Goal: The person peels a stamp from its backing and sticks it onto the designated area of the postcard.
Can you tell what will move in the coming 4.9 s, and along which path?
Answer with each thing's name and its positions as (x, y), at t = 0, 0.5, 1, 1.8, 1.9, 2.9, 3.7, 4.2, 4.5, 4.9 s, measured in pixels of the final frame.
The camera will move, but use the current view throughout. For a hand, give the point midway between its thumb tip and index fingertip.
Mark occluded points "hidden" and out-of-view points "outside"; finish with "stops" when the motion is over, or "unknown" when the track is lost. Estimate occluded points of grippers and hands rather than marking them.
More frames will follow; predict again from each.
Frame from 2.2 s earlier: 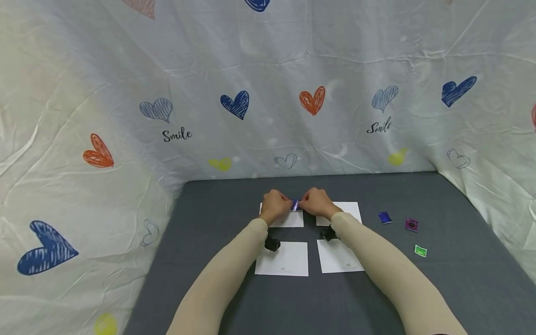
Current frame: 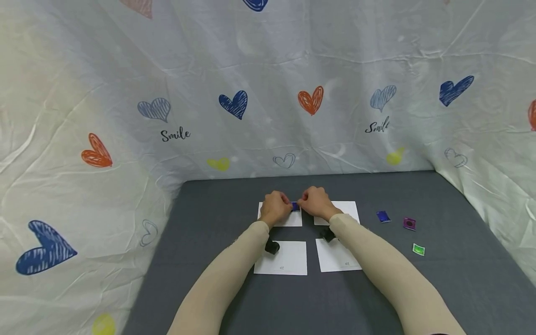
left hand: (273, 205) (274, 204) (275, 204) (276, 204) (275, 204) (271, 203) (267, 203) (269, 198) (274, 196) (284, 197)
right hand: (285, 202) (282, 204) (282, 205) (282, 205) (282, 206) (288, 200) (303, 200) (322, 198) (331, 198) (342, 202)

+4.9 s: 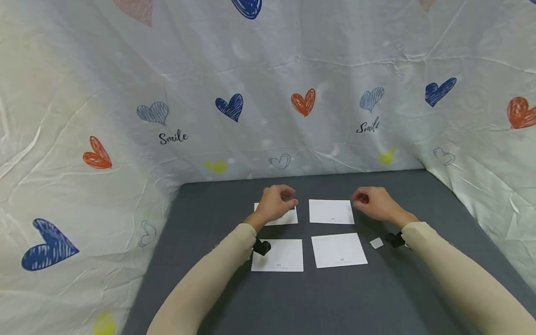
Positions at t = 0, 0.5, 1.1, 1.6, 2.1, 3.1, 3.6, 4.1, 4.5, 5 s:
blue stamp: (376, 213) (376, 213) (376, 213) (375, 214) (375, 213) (376, 213) (374, 213) (368, 213) (362, 211) (359, 212)
left hand: (280, 196) (288, 198) (295, 202) (298, 205) (299, 209) stops
right hand: (336, 201) (347, 203) (356, 205) (357, 207) (356, 208) (358, 204) (356, 204) (349, 204) (344, 203) (341, 205)

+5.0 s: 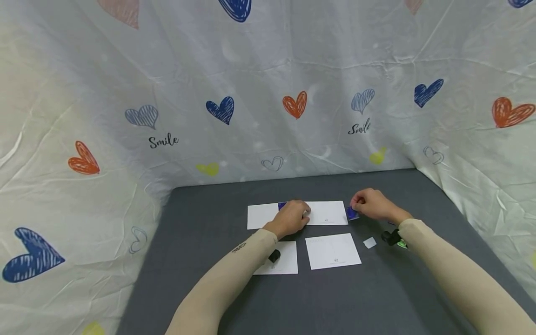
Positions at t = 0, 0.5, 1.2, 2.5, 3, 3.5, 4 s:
blue stamp: (352, 213) (349, 213) (334, 213) (321, 214) stops
left hand: (293, 213) (294, 210) (304, 210) (298, 211) stops
right hand: (334, 206) (332, 206) (319, 205) (309, 211) (308, 216) (307, 214) (304, 215)

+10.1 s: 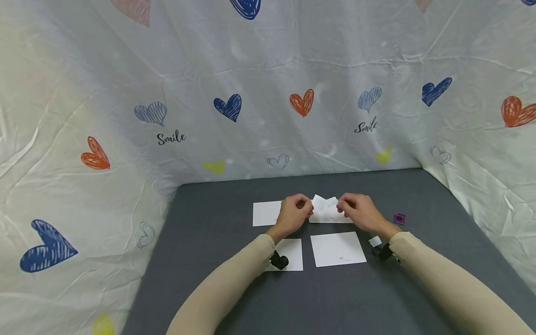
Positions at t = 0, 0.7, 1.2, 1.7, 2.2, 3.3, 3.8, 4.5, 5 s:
white stamp backing paper: (332, 203) (352, 203) (373, 208) (371, 219) hidden hidden (377, 219) stops
right hand: (321, 205) (339, 204) (360, 208) (358, 220) (355, 219) (316, 207) (305, 211) (309, 206) (308, 205)

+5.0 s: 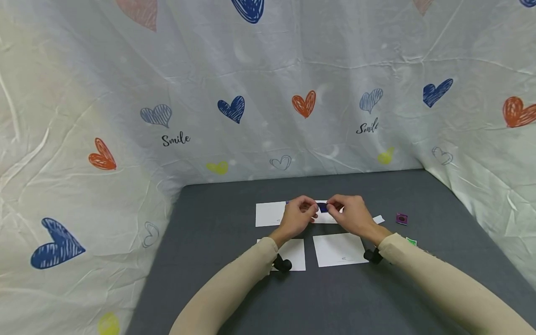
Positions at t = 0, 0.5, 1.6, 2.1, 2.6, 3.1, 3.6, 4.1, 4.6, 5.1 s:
blue stamp: (322, 207) (322, 208) (332, 196) (341, 191) (345, 195) (346, 200) (347, 204) stops
left hand: (301, 205) (301, 205) (310, 193) (318, 188) (323, 192) (323, 196) stops
right hand: (310, 205) (309, 206) (319, 193) (328, 188) (332, 192) (334, 197) stops

